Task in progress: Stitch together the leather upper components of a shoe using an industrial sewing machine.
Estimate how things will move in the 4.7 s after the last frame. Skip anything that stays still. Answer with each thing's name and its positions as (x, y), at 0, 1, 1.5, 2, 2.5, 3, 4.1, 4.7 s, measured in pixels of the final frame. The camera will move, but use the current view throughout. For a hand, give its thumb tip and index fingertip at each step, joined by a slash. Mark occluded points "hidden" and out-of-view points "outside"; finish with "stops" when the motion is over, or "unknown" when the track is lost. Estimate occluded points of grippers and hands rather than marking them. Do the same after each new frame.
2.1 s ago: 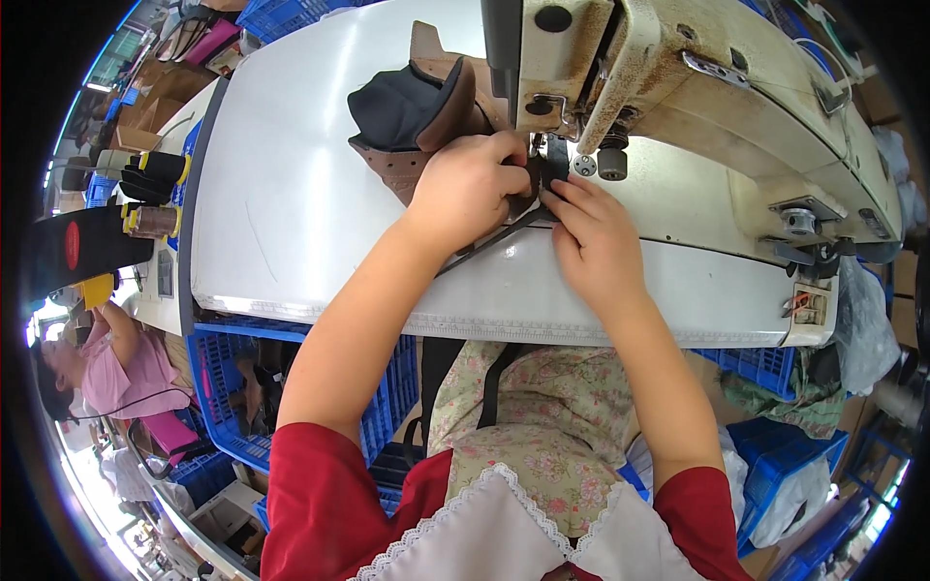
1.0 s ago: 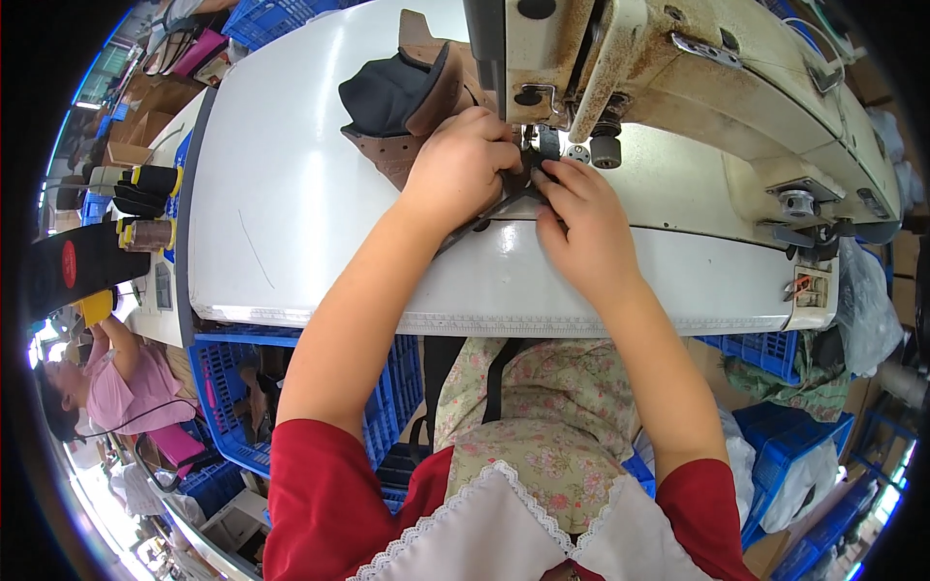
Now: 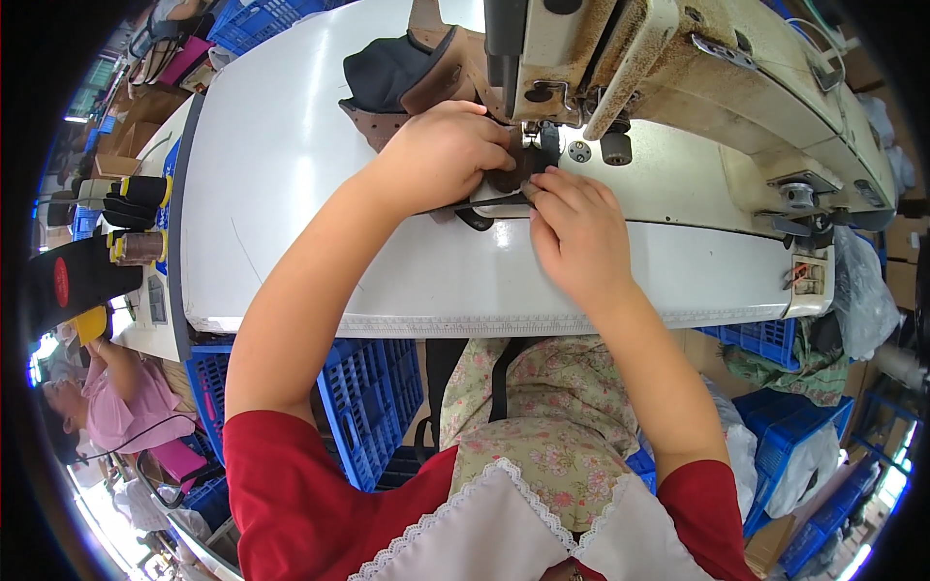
left hand: (475, 163)/(509, 163) (470, 153)/(500, 149) (474, 151)/(510, 143) (467, 157)/(492, 160) (466, 164)/(490, 164) (469, 165)/(495, 163) stops
right hand: (538, 215)/(534, 192) (547, 195)/(539, 172) (533, 200)/(528, 174) (529, 221)/(526, 191) (526, 220)/(531, 188) (529, 220)/(530, 188) (531, 214)/(537, 178) (529, 214)/(542, 173)

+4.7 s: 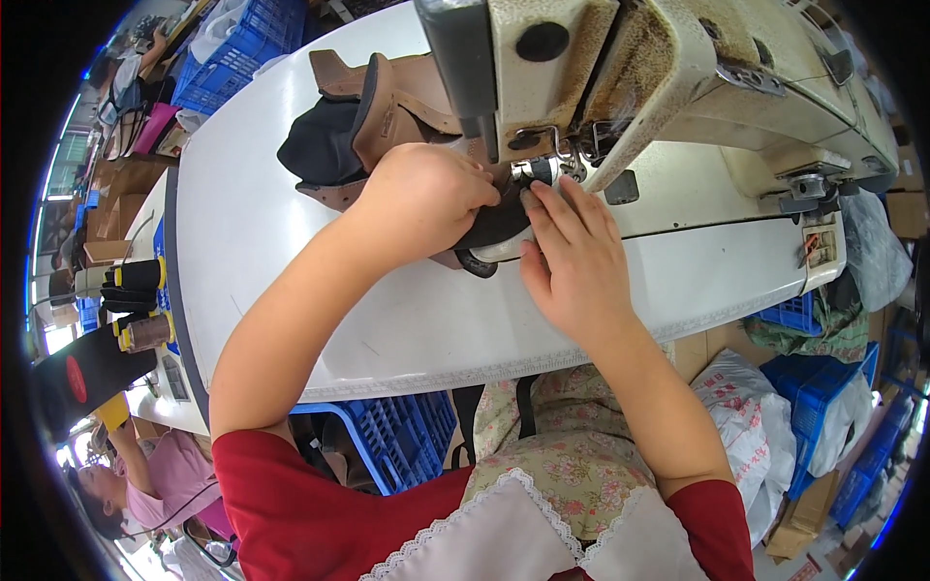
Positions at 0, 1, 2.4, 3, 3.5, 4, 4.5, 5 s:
brown leather shoe upper with black lining and trim: (395, 138) (381, 163) (385, 135) (383, 161) (388, 175) (386, 184) (389, 194) (395, 196)
left hand: (465, 204)/(491, 196) (475, 208)/(488, 198) (410, 218)/(447, 168) (427, 261)/(434, 235) (434, 265)/(444, 240) (449, 273)/(458, 247) (478, 275)/(477, 252) (496, 277)/(487, 262)
right hand: (531, 246)/(536, 200) (529, 245)/(540, 196) (519, 220)/(528, 210) (516, 237)/(515, 218) (519, 241)/(513, 207) (526, 234)/(515, 204) (533, 235)/(522, 204) (530, 238)/(524, 206)

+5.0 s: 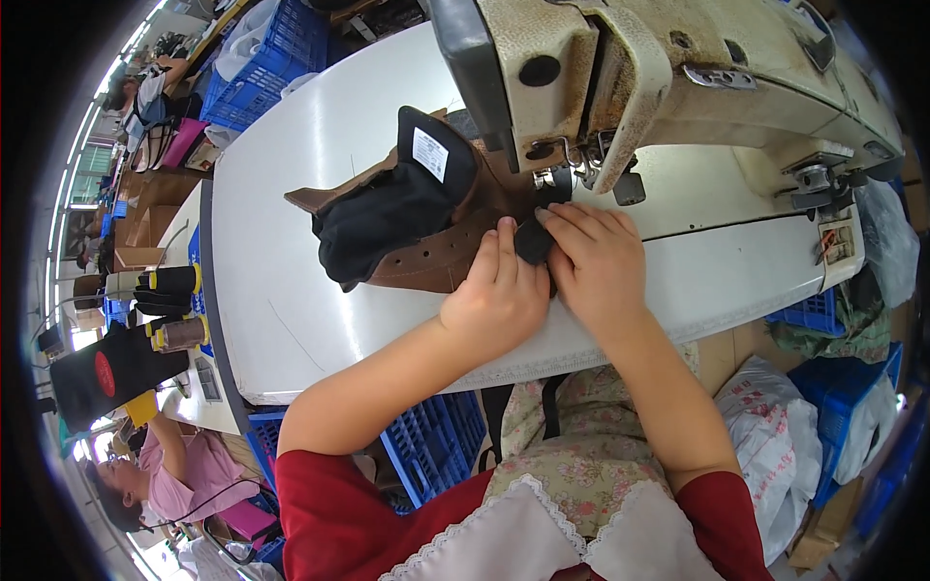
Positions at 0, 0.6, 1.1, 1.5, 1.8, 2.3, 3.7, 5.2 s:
brown leather shoe upper with black lining and trim: (427, 206) (423, 210) (425, 197) (422, 196) (420, 220) (432, 229) (435, 239) (444, 240)
left hand: (524, 281)/(515, 267) (530, 285)/(527, 264) (503, 252)/(536, 239) (478, 270)/(494, 249) (451, 312)/(474, 262) (479, 321)/(495, 273) (480, 297)/(491, 254) (493, 300)/(497, 262)
right hand: (555, 243)/(547, 214) (562, 233)/(551, 205) (562, 221)/(556, 202) (559, 218)/(556, 204) (558, 221)/(554, 204) (552, 227)/(548, 208) (552, 245)/(543, 212) (563, 248)/(549, 220)

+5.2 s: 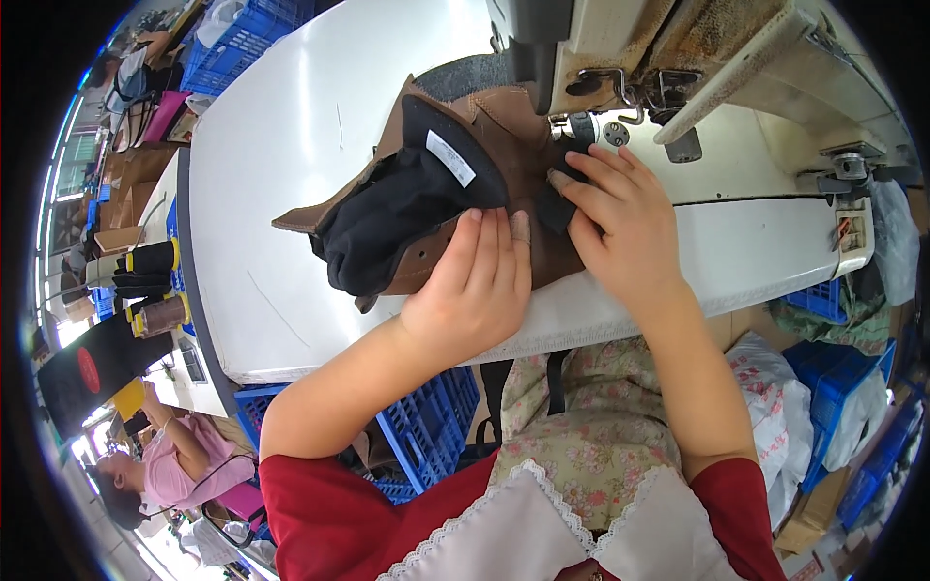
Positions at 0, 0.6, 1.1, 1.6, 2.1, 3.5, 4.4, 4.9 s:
brown leather shoe upper with black lining and trim: (443, 196) (450, 193) (446, 192) (460, 195) (462, 195) (464, 193) (450, 182) (482, 189)
left hand: (500, 266)/(505, 222) (508, 263)/(514, 217) (504, 260)/(514, 216) (523, 259)/(529, 209) (533, 252)/(534, 204) (522, 244)/(534, 201) (519, 244)/(531, 198) (572, 271)/(565, 214)
right hand: (579, 208)/(565, 177) (585, 199)/(568, 172) (579, 211)/(562, 192) (592, 191)/(574, 176) (594, 193)/(575, 180) (601, 181)/(577, 157) (591, 185)/(567, 158) (611, 196)/(598, 164)

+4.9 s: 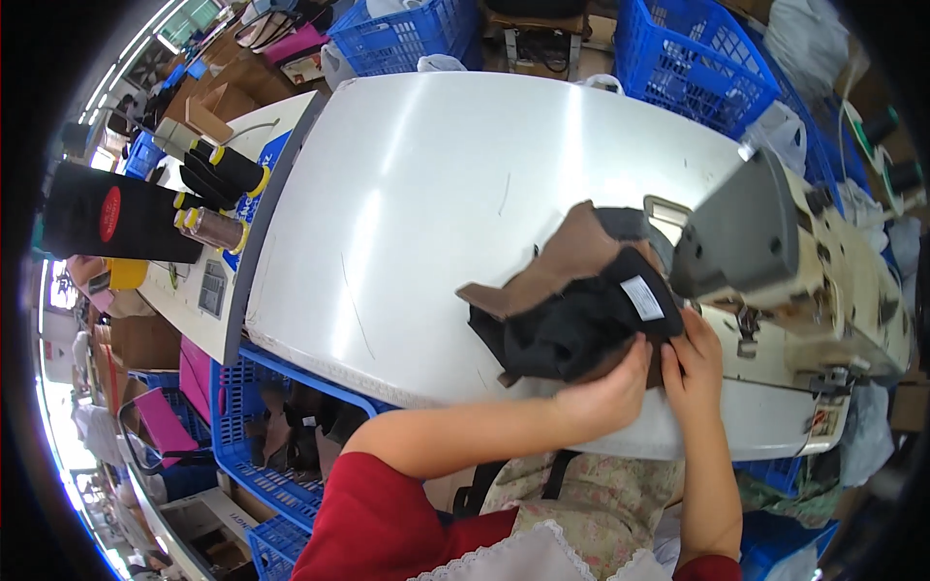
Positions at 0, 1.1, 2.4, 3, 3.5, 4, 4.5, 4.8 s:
brown leather shoe upper with black lining and trim: (581, 302) (582, 308) (584, 299) (578, 289) (588, 276) (593, 264) (565, 281) (572, 286)
left hand: (620, 392)/(637, 350) (624, 388)/(639, 351) (614, 359)/(637, 330) (605, 349)/(629, 317) (625, 356)/(638, 319) (631, 343)/(636, 312) (619, 353)/(629, 319) (623, 357)/(630, 334)

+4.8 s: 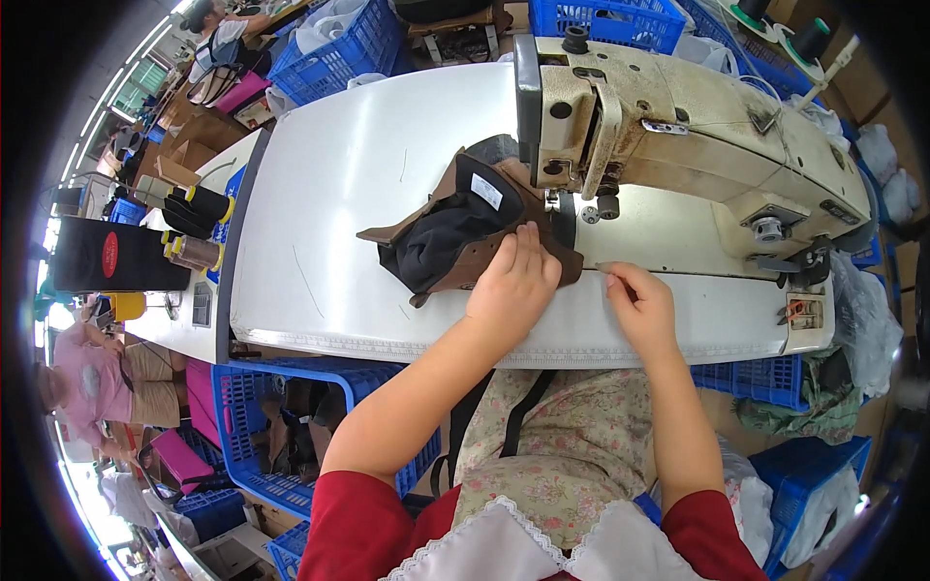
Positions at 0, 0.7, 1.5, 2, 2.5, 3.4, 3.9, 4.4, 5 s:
right hand: (609, 280)/(609, 271) (604, 255)/(601, 241) (583, 245)/(571, 227) (582, 256)/(566, 239) (572, 253)/(560, 229) stops

